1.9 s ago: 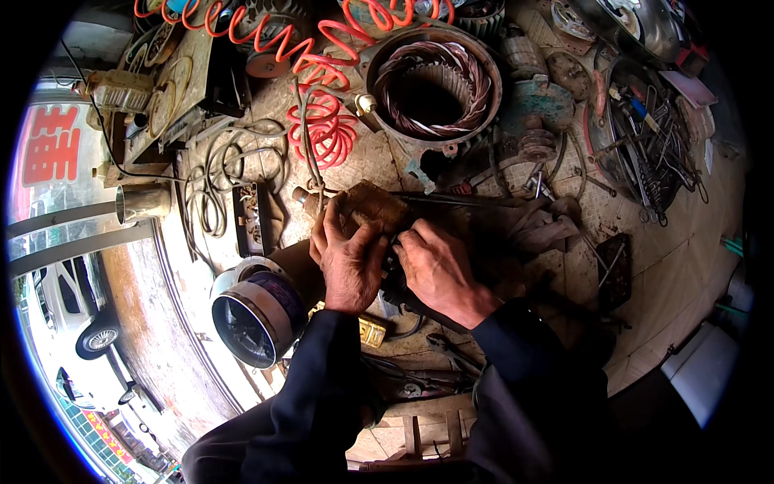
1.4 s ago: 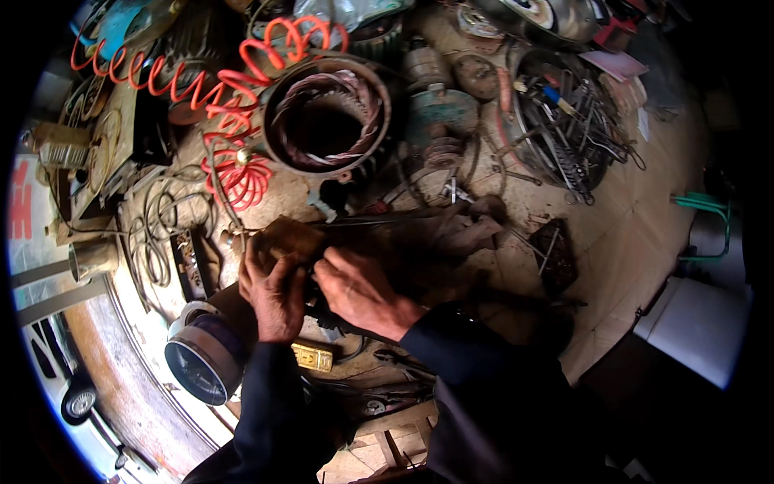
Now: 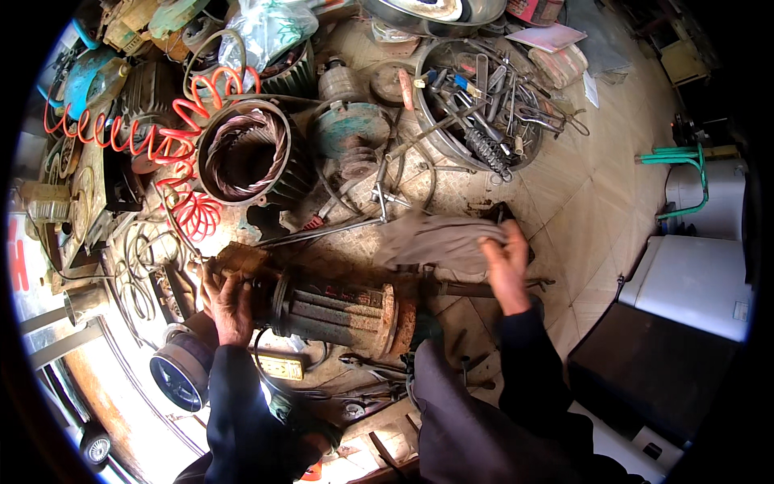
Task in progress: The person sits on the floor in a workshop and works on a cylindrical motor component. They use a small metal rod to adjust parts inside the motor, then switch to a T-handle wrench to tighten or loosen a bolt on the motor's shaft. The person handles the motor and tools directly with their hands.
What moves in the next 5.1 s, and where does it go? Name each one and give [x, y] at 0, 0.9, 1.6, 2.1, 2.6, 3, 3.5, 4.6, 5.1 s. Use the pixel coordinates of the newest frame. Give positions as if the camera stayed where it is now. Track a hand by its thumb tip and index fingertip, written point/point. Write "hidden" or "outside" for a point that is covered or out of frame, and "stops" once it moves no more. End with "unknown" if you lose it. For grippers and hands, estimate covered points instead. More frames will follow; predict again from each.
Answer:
long metal T-handle socket wrench: [327, 231] [330, 233] [362, 242] [356, 293] [347, 298] [345, 301] [323, 303] [327, 304] [350, 294]
right hand: [482, 241]/[490, 232] [384, 224]/[390, 213] [427, 232]/[423, 239] [446, 294]/[440, 285] [433, 298]/[425, 291] [432, 302]/[423, 296] [424, 321]/[411, 311] [427, 300]/[425, 285] [438, 298]/[429, 271]

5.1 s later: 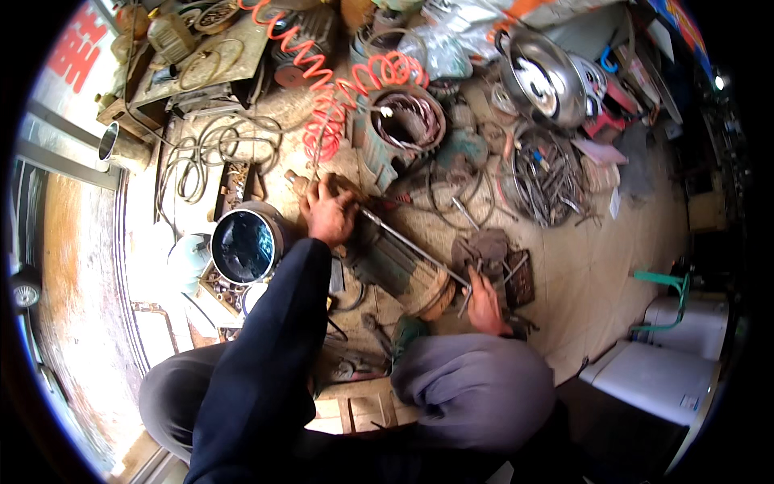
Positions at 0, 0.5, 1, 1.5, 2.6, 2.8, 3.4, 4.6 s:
long metal T-handle socket wrench: [422, 253] [422, 261] [410, 264] stops
right hand: [470, 289]/[472, 267] [465, 295]/[463, 293] [465, 296]/[464, 288] [456, 303]/[453, 298] [468, 291]/[460, 291] [469, 300]/[468, 286] [465, 303]/[458, 310] [468, 301]/[459, 314]

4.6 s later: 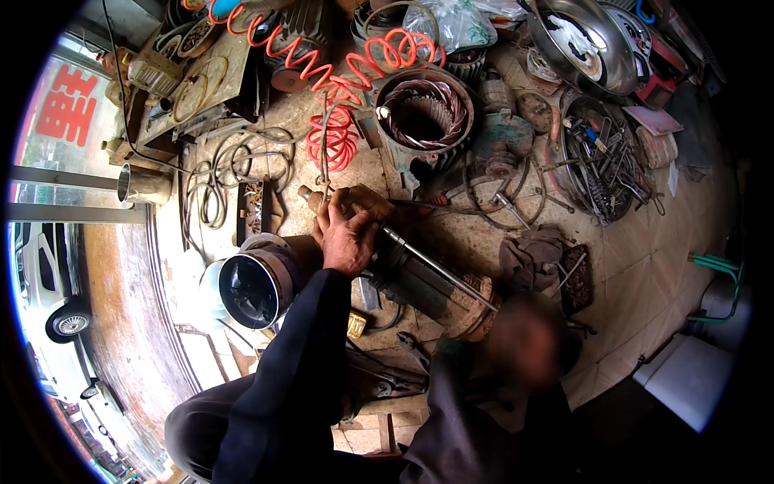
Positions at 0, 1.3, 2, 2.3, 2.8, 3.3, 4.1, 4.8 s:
right hand: [515, 319]/[505, 332] [515, 321]/[510, 322] [507, 327]/[502, 323] [511, 323]/[507, 318] [505, 329]/[512, 315] [510, 324]/[502, 326] [506, 331]/[507, 317] [508, 332]/[514, 308]

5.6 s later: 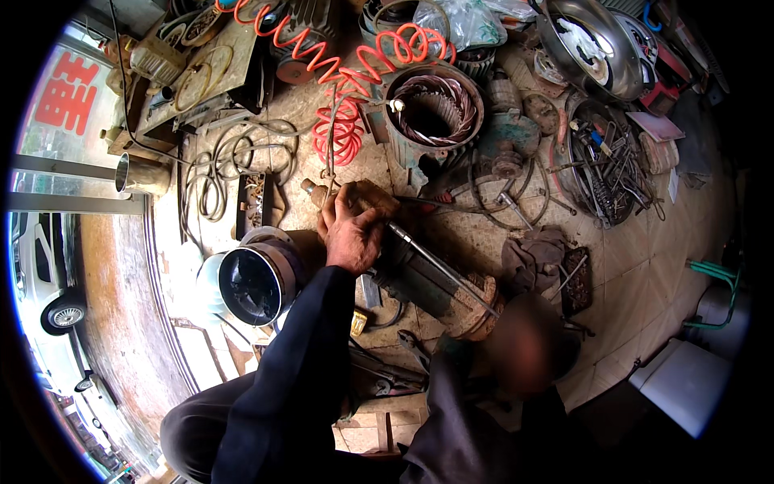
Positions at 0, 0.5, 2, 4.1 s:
left hand: [382, 227]/[383, 212] [383, 227]/[384, 213] [382, 241]/[366, 188] [378, 243]/[371, 189]
right hand: [516, 321]/[519, 314] [518, 317]/[519, 324] [514, 317]/[515, 311] [500, 321]/[504, 309]

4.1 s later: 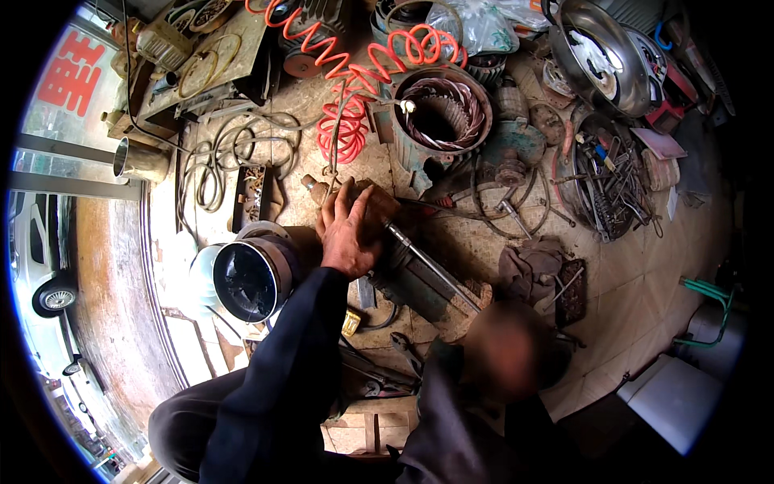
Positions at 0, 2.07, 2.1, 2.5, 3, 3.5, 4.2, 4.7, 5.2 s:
long metal T-handle socket wrench: [443, 276] [459, 282] [459, 282] [466, 285] [471, 291] [474, 290] [473, 287] [477, 294] [512, 285]
left hand: [376, 243]/[372, 188] [402, 240]/[338, 193] [402, 240]/[338, 193] [402, 231]/[339, 194] [403, 232]/[339, 194] [403, 235]/[338, 194] [404, 237]/[340, 193] [406, 240]/[341, 193] [396, 241]/[337, 191]
right hand: [494, 328]/[498, 316] [496, 326]/[507, 332] [497, 326]/[508, 333] [507, 323]/[507, 325] [513, 310]/[512, 338] [523, 305]/[515, 323] [516, 304]/[507, 322] [523, 315]/[510, 333] [556, 328]/[547, 331]

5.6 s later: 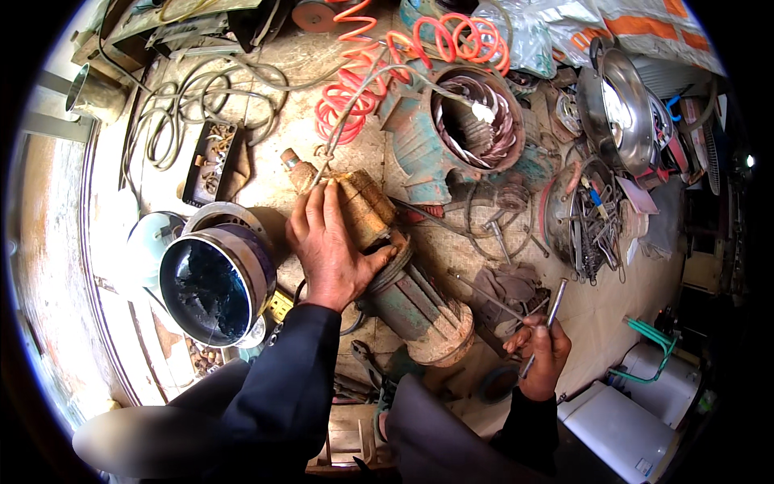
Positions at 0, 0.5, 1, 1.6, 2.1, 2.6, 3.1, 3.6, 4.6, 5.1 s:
long metal T-handle socket wrench: [502, 305] [504, 317] [477, 298] [439, 300] [431, 300] [462, 280] [477, 276] [440, 310] [428, 330] [457, 313]
right hand: [542, 327]/[525, 322] [485, 302]/[484, 295] [464, 314]/[469, 320] [434, 312]/[449, 315] [429, 311]/[447, 316] [461, 283]/[459, 315] [477, 275]/[474, 311] [433, 314]/[450, 320] [425, 321]/[445, 326] [443, 316]/[460, 323]

